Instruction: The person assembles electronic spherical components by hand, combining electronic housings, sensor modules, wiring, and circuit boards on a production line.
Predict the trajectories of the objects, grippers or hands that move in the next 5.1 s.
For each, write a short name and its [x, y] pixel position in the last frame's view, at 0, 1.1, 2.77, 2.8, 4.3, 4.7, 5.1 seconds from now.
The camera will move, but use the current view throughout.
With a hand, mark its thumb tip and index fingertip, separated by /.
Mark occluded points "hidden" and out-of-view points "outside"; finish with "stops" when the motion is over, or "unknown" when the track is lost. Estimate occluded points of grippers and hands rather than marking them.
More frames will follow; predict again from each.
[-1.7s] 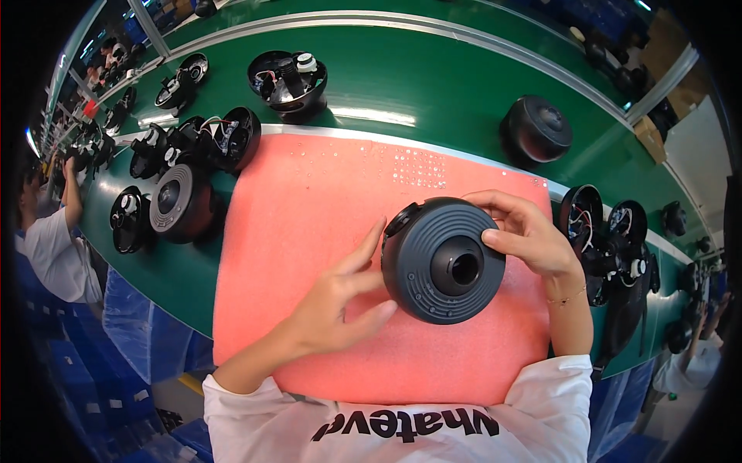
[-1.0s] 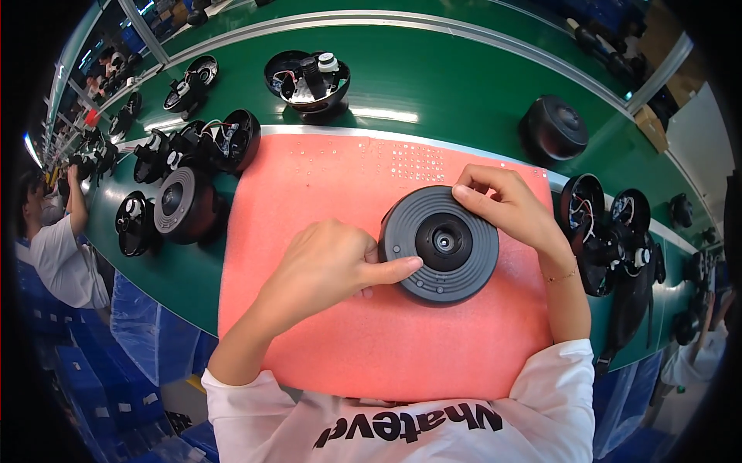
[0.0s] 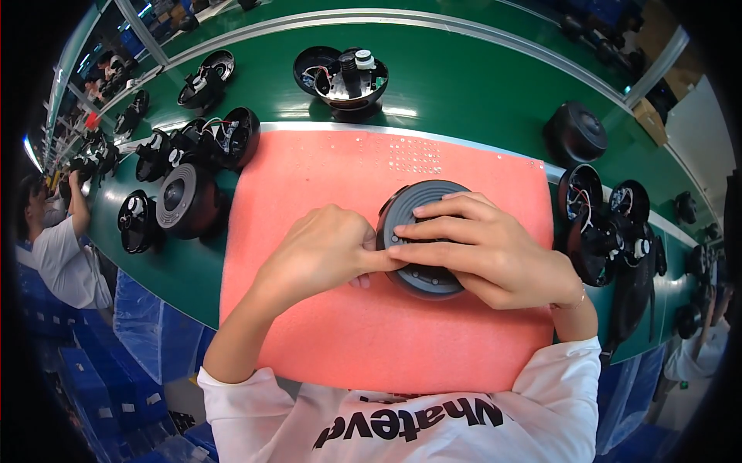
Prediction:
black spherical device with wired cover: [434, 238] [433, 235] [361, 68] [358, 71] hidden [399, 64] [399, 64]
black spherical device with wired cover: [348, 82] [348, 82] [348, 82] [348, 82] [516, 49] [376, 134] [410, 193]
left hand: [408, 256]/[364, 273] [410, 256]/[355, 275] [264, 104]/[320, 70] [267, 99]/[323, 67] [324, 125]/[373, 126] [290, 209]/[358, 212] [305, 249]/[341, 243]
right hand: [443, 268]/[406, 252] [452, 266]/[424, 219] [366, 164]/[414, 42] [363, 155]/[415, 38] [543, 74]/[525, 63] [421, 130]/[392, 131] [437, 213]/[425, 199]

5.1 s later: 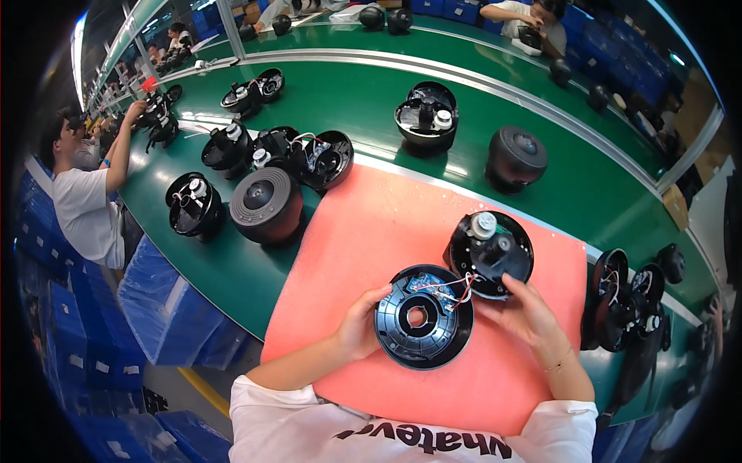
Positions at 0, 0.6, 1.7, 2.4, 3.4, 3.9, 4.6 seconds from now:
black spherical device with wired cover: [487, 255] [497, 257] [496, 256] [497, 261] [506, 318] [494, 323] [488, 318]
left hand: [382, 284]/[414, 286] [380, 281]/[418, 288] [381, 279]/[418, 284] [396, 289]/[432, 293] [431, 344]/[467, 316] [419, 329]/[439, 317] [454, 335]/[424, 313]
right hand: [505, 275]/[492, 261] [431, 280]/[434, 270] [429, 290]/[435, 276] [457, 373]/[437, 362] [554, 333]/[552, 293] [526, 347]/[532, 314] [526, 298]/[538, 324]

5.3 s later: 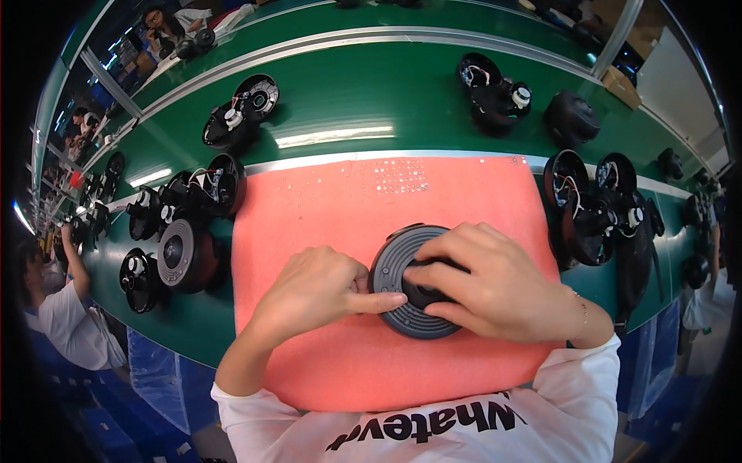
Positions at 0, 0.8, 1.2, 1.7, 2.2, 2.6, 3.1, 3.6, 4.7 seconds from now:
black spherical device with wired cover: [425, 281] [427, 285] [408, 340] [367, 274] [466, 182] [493, 96] [461, 67] [486, 98] [545, 99]
black spherical device with wired cover: [497, 98] [501, 92] [314, 175] [274, 230] stops
black spherical device with wired cover: [235, 118] [235, 118] [235, 118] [235, 118] [235, 118] [235, 118] [235, 118] [235, 118] [428, 84]
left hand: [399, 304]/[344, 304] [408, 287]/[405, 265] [396, 361]/[382, 279] [380, 321]/[313, 226] [410, 252]/[358, 143] [356, 104]/[393, 68] [342, 70]/[391, 44] [373, 96]/[371, 121] [366, 71]/[378, 87]
right hand: [436, 305]/[430, 269] [502, 109]/[517, 107] [352, 174]/[335, 151] [452, 227]/[403, 172] [425, 215]/[446, 128] [477, 167]/[504, 56] [450, 141]/[502, 54] [498, 103]/[488, 108] [531, 205]/[521, 182]

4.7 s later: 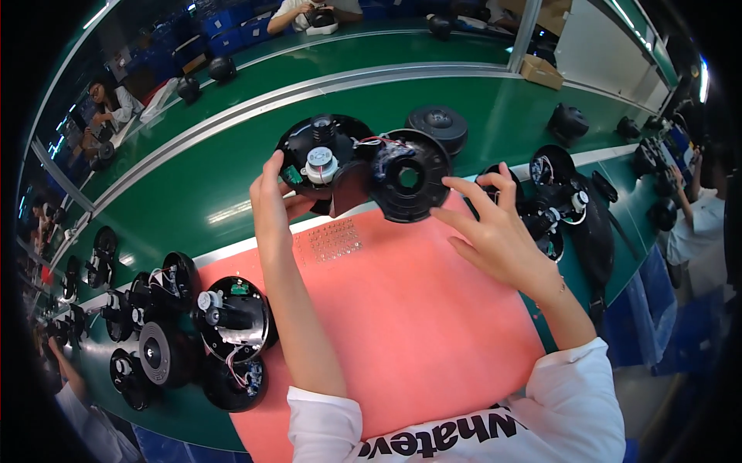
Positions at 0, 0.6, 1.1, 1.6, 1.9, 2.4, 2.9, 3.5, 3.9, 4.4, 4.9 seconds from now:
black spherical device with wired cover: [325, 160] [377, 194] [446, 333] [447, 335] [448, 338] [454, 330] [452, 329] [452, 330] [446, 331] [444, 337] [414, 298]
left hand: [275, 151]/[293, 158] [325, 159]/[343, 167] [461, 263]/[452, 260] [412, 386]/[430, 357] [408, 376]/[427, 351] [390, 374]/[405, 358] [421, 360]/[383, 353] [426, 357]/[376, 359] [424, 356]/[372, 356] [436, 369]/[411, 313] [412, 333]/[373, 253]
right hand: [465, 235]/[448, 218] [516, 303]/[497, 308] [519, 363]/[502, 323] [513, 354]/[488, 313] [498, 339]/[473, 299] [482, 303]/[470, 289] [473, 304]/[480, 287] [468, 346]/[473, 308] [473, 351]/[450, 327] [463, 330]/[440, 286] [410, 326]/[428, 223]

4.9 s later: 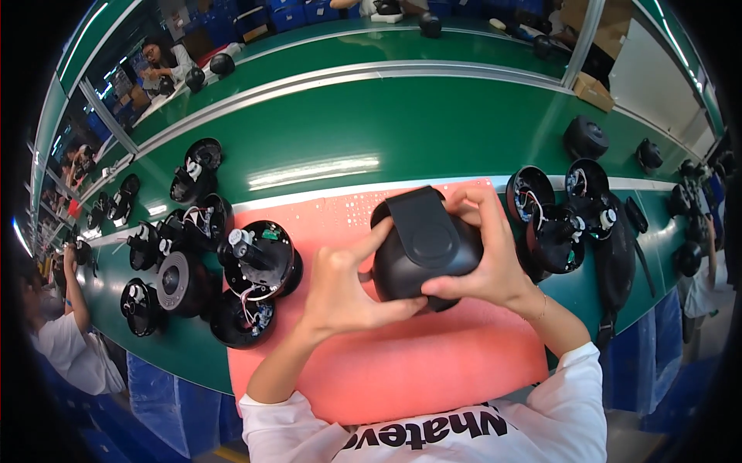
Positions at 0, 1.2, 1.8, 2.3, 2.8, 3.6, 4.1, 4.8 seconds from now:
black spherical device with wired cover: [261, 259] [261, 259] [261, 259] [261, 259] [271, 255] [369, 338] [374, 343] [375, 342]
black spherical device with wired cover: [425, 249] [360, 157] [415, 144] [362, 165] stops
left hand: [420, 298]/[400, 217] [308, 159]/[333, 143] [369, 342]/[362, 271] [188, 351]/[198, 344] [187, 308]/[193, 299] [324, 361]/[307, 326] [354, 391]/[310, 343] [370, 407]/[340, 357]
right hand: [419, 289]/[454, 198] [372, 181]/[389, 132] [444, 135]/[434, 138] [301, 270]/[276, 244] [248, 355]/[213, 346] [426, 375]/[421, 328] [407, 372]/[398, 328] [410, 362]/[393, 320]

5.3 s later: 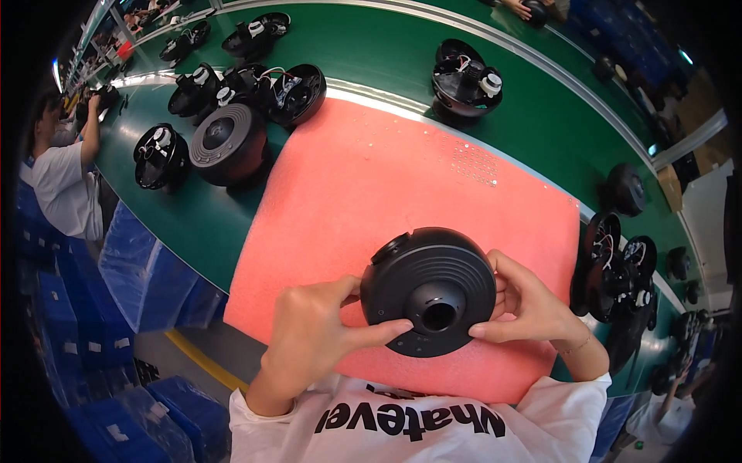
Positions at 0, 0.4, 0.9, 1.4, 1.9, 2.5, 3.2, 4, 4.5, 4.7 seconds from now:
black spherical device with wired cover: [429, 292] [430, 295] [424, 293] [421, 294] [419, 292] [430, 263] [497, 89] [599, 128] stops
black spherical device with wired cover: [466, 82] [466, 82] [466, 82] [466, 82] [466, 82] [466, 82] [466, 82] [466, 82] [637, 175] [690, 165]
left hand: [397, 327]/[369, 287] [394, 319]/[351, 308] [389, 311]/[343, 303] [389, 311]/[342, 303] [394, 312]/[341, 302] [417, 323]/[393, 224] [391, 64]/[432, 66] [478, 136]/[480, 139] [443, 158]/[451, 166] [439, 150]/[459, 166]
right hand: [473, 330]/[470, 286] [470, 255]/[479, 276] [460, 261]/[475, 245] [447, 321]/[419, 293] [443, 337]/[429, 292] [424, 320]/[450, 220] [456, 152]/[531, 76] [554, 129]/[533, 139] [593, 175]/[593, 185] [618, 158]/[621, 168]

